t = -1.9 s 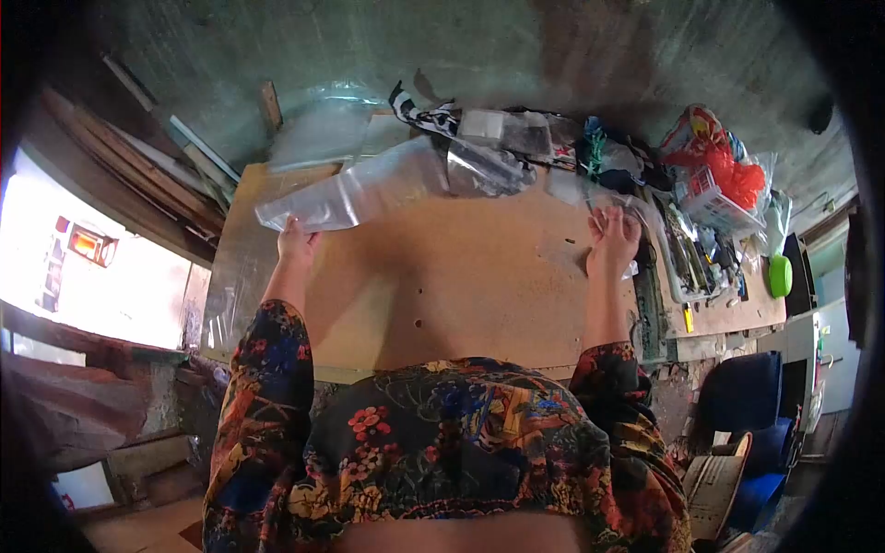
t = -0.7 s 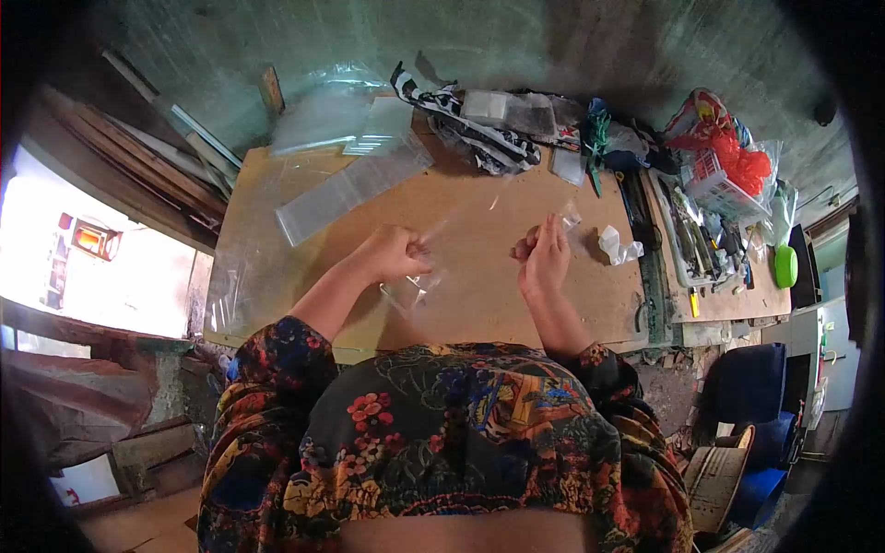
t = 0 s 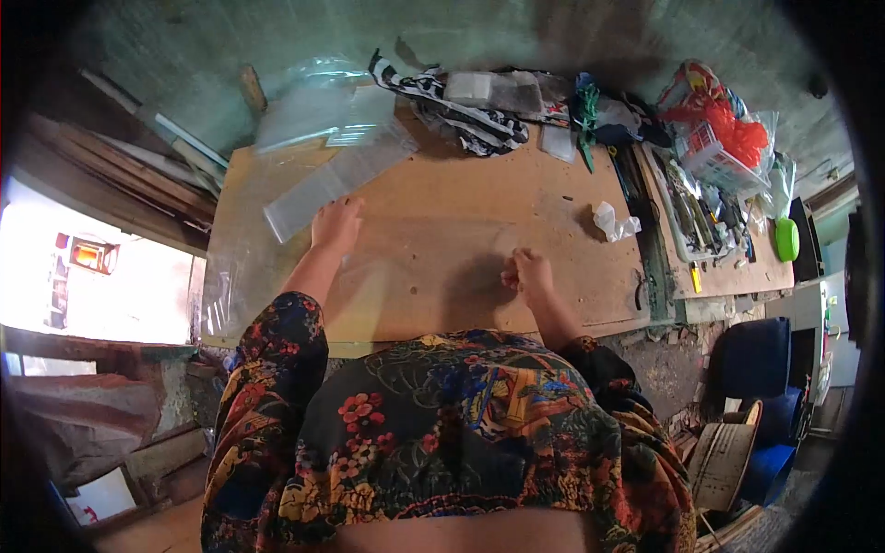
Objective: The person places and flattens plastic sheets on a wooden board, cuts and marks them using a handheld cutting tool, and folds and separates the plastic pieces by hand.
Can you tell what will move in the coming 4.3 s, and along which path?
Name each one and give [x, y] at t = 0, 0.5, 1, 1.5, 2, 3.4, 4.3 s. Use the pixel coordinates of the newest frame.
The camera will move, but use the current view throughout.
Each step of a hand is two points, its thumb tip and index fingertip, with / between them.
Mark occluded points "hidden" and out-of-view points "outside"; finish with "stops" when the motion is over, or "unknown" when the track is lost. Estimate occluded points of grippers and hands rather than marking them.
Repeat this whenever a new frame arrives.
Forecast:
clear plastic sheet: [422, 265] [440, 257] [449, 252] [458, 249] [447, 249] [459, 249] [459, 247]
left hand: [369, 221]/[362, 216] [414, 281]/[405, 243] [401, 286]/[391, 251] [405, 282]/[393, 245] [518, 260]/[517, 253] [497, 255]/[498, 230] [500, 256]/[498, 229]
right hand: [523, 244]/[517, 253] [458, 294]/[448, 268] [539, 218]/[545, 204] [563, 198]/[556, 198] [544, 217]/[538, 219] [531, 271]/[530, 254] [552, 267]/[558, 250]

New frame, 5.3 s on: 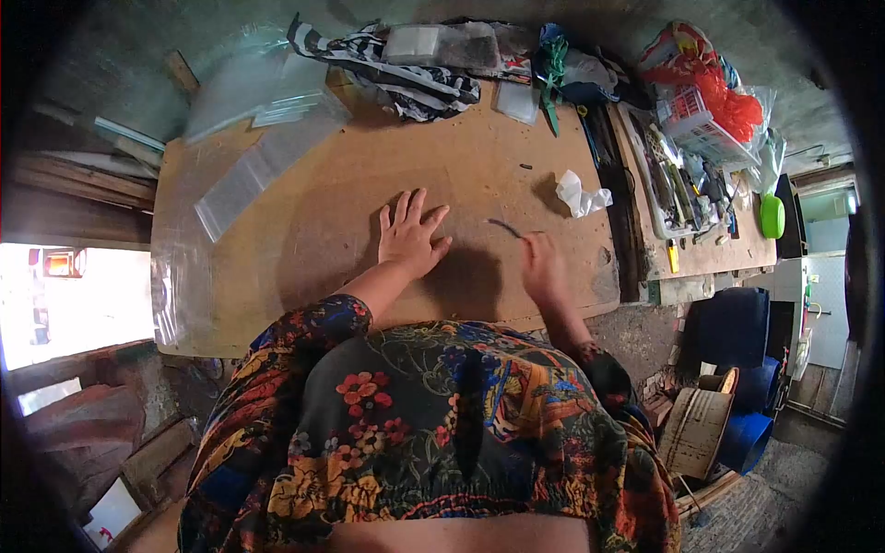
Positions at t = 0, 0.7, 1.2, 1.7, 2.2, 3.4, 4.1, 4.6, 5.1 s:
curved dark cutting tool: [513, 231] [474, 228] [495, 219] [560, 245] [559, 244] [471, 232] [529, 231] [534, 228] [549, 226]
right hand: [525, 242]/[526, 240] [484, 237]/[490, 236] [501, 233]/[503, 232] [559, 259]/[561, 254] [552, 259]/[551, 248] [483, 245]/[482, 234] [532, 245]/[535, 238] [534, 245]/[539, 236] [546, 242]/[555, 233]

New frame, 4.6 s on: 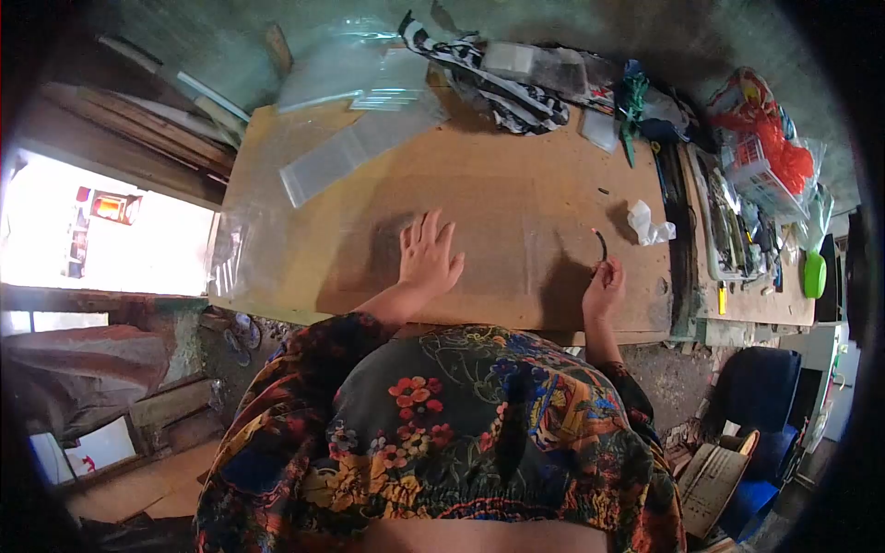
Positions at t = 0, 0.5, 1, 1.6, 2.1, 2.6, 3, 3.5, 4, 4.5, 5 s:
curved dark cutting tool: [604, 249] [613, 251] [612, 264] [612, 263] [611, 263] [595, 252] [354, 226] [334, 228] [334, 227] [499, 220] [664, 298]
left hand: [460, 256]/[452, 226] [344, 261]/[338, 254] [340, 254]/[326, 227] [355, 271]/[347, 242] [332, 245]/[338, 221] [335, 243]/[340, 221] [334, 246]/[340, 222] [336, 248]/[339, 222] [335, 248]/[340, 221] [333, 251]/[338, 224] [397, 304]/[412, 268]
right hand: [601, 265]/[607, 257] [611, 265]/[621, 258] [613, 278]/[624, 272] [613, 279]/[625, 272] [615, 278]/[625, 272] [599, 272]/[610, 264] [390, 234]/[388, 224] [366, 236]/[361, 229] [365, 236]/[360, 229] [528, 243]/[533, 231] [661, 306]/[667, 304]

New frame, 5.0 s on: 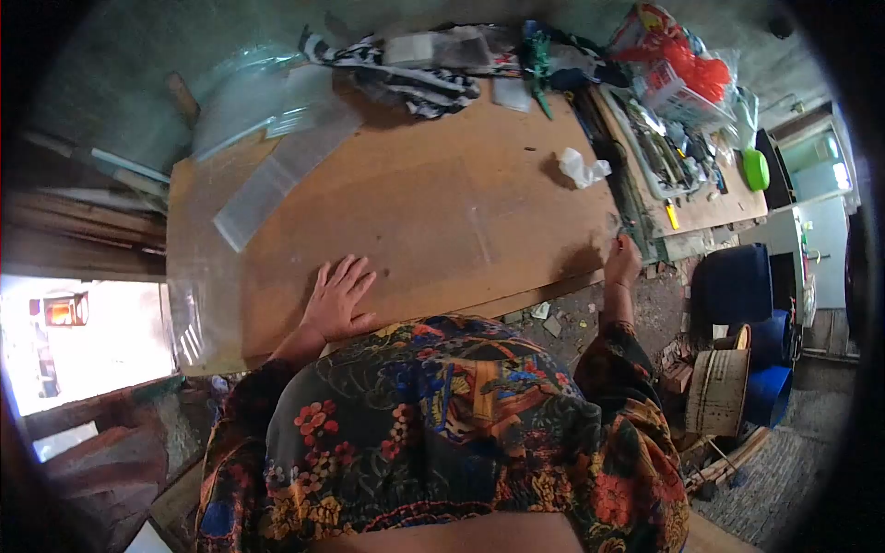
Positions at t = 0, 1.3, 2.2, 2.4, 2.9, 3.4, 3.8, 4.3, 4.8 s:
stack of long translucent plastic sleeves: [283, 169] [283, 169] [292, 174] [294, 170] [319, 190] [377, 213] [319, 188] [272, 171] [272, 171]
clear plastic sheet: [387, 238] [250, 275] [209, 259] [207, 264] [199, 275] stops
clear plastic sheet: hidden hidden hidden hidden hidden hidden [476, 116] [456, 156] [404, 201]
left hand: [366, 315]/[369, 276] [174, 290]/[173, 287] [227, 283]/[219, 270] [227, 277]/[218, 270] [263, 256]/[237, 246] [327, 236]/[335, 228] [236, 196]/[238, 200] [420, 213]/[392, 164] [319, 178]/[330, 178]
right hand: [616, 239]/[621, 235] [255, 187]/[257, 185] [278, 212]/[263, 207] [281, 208]/[271, 201] [306, 218]/[300, 218] [353, 229]/[355, 229] [547, 110]/[549, 111] [472, 129]/[478, 133] [475, 140]/[479, 148]

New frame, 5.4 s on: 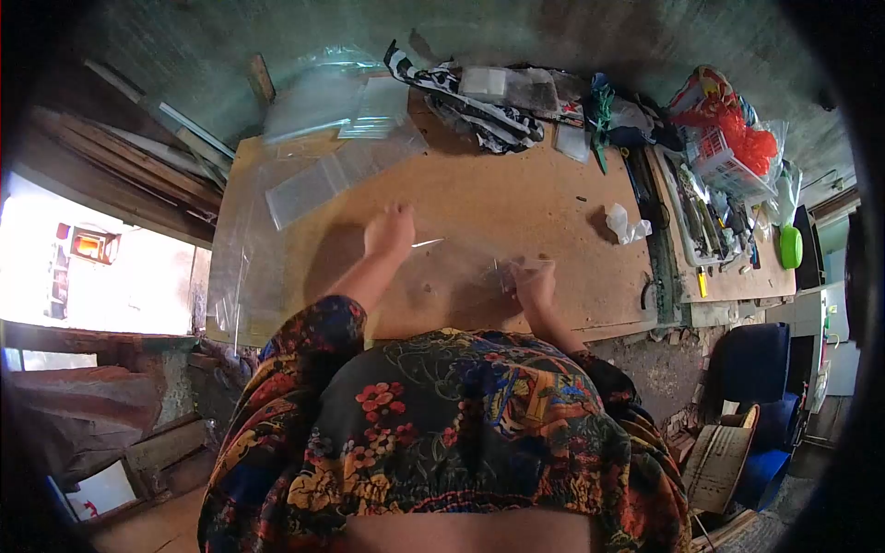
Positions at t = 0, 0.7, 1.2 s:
left hand: [407, 222]/[403, 215] [435, 283]/[427, 243] [420, 275]/[415, 232]
right hand: [512, 264]/[533, 255] [535, 240]/[536, 241] [524, 263]/[522, 252]

